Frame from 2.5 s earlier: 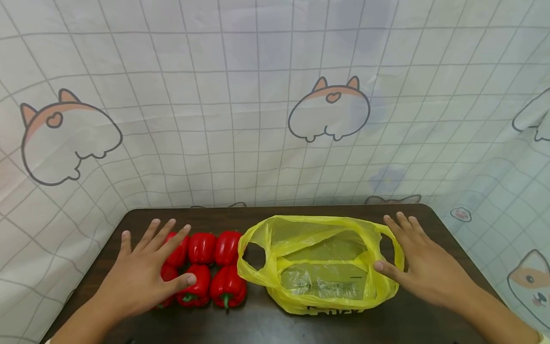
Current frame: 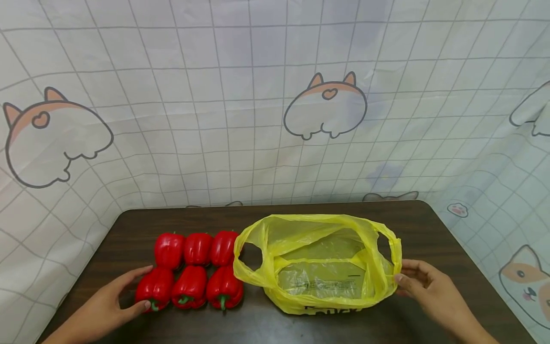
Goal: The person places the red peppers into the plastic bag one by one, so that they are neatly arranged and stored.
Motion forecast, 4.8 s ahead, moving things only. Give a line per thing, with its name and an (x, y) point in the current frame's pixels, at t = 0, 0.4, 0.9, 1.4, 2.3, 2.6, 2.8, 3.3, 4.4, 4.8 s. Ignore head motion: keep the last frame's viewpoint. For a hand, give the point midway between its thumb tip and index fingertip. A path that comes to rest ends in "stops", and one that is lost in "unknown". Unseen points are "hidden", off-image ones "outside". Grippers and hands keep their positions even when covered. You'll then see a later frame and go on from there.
red bell pepper: (155, 289) (155, 289) (155, 289) (153, 293) (154, 284) (170, 279) (182, 278) (220, 272) (267, 270) (277, 269)
left hand: (159, 280) (160, 280) (157, 282) (154, 284) (156, 273) (172, 266) (186, 262) (219, 257) (267, 260) (279, 259)

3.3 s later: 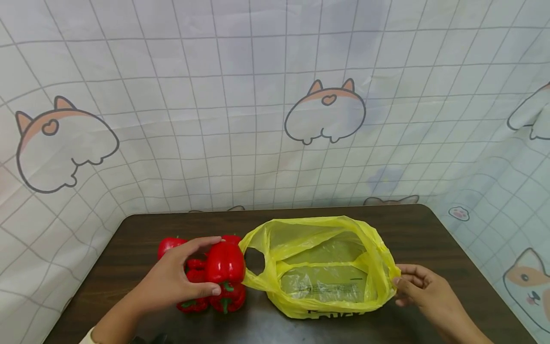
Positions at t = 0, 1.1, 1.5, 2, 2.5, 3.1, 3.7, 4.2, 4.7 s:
red bell pepper: (225, 265) (271, 266) (281, 267) (293, 267) (296, 271) (295, 275) (293, 280) stops
left hand: (222, 259) (269, 262) (281, 261) (292, 263) (296, 267) (296, 271) (295, 276) stops

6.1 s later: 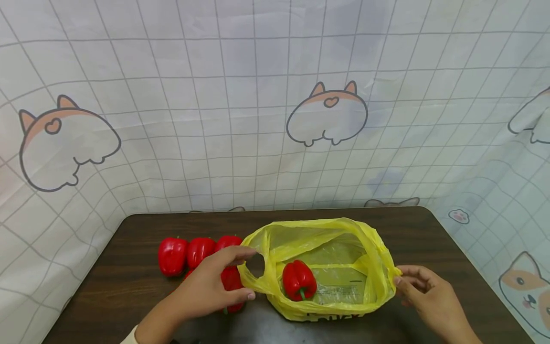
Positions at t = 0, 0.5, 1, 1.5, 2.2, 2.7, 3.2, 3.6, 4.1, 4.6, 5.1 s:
red bell pepper: (173, 256) (173, 256) (173, 256) (173, 256) (173, 256) (173, 256) (173, 256) (172, 256) (172, 256) (170, 248) (172, 235)
left hand: (255, 268) (218, 264) (191, 267) (175, 264) (166, 254) (172, 253) (173, 252) (172, 252) (173, 252) (171, 245) (172, 234)

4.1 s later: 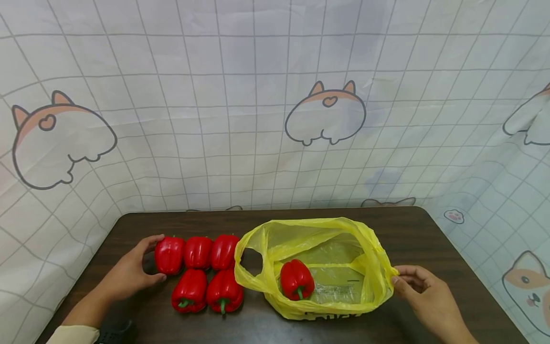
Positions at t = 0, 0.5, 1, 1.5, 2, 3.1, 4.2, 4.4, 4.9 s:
red bell pepper: (169, 255) (167, 247) (169, 234) (189, 234) (213, 237) (260, 241) (283, 241) stops
left hand: (170, 252) (167, 244) (168, 233) (186, 233) (209, 237) (255, 239) (278, 238) stops

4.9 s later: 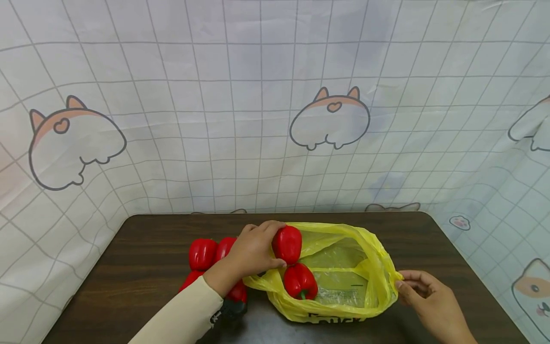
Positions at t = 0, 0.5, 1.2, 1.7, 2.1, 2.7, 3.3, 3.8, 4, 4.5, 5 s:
red bell pepper: (190, 283) (190, 283) (190, 283) (190, 283) (190, 283) (190, 283) (190, 283) (190, 283) (190, 283) (202, 288) (202, 288)
left hand: (285, 241) (286, 242) (279, 241) (262, 242) (241, 247) (221, 258) (201, 271) (194, 277) (192, 278) (191, 281) (191, 283)

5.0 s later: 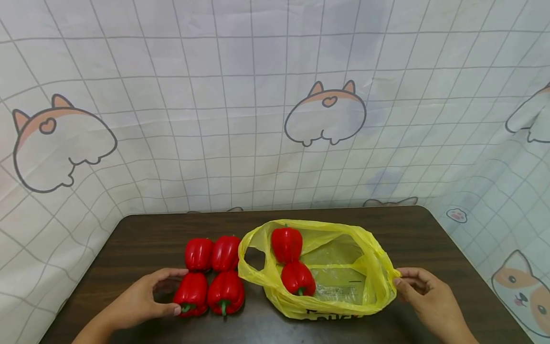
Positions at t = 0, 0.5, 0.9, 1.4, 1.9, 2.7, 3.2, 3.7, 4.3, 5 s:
red bell pepper: (191, 294) (191, 298) (189, 291) (204, 277) (233, 263) (271, 258) (293, 257) (309, 261) (323, 263) (330, 269)
left hand: (187, 284) (188, 286) (187, 280) (199, 267) (226, 258) (263, 251) (286, 250) (302, 252) (315, 254) (323, 261)

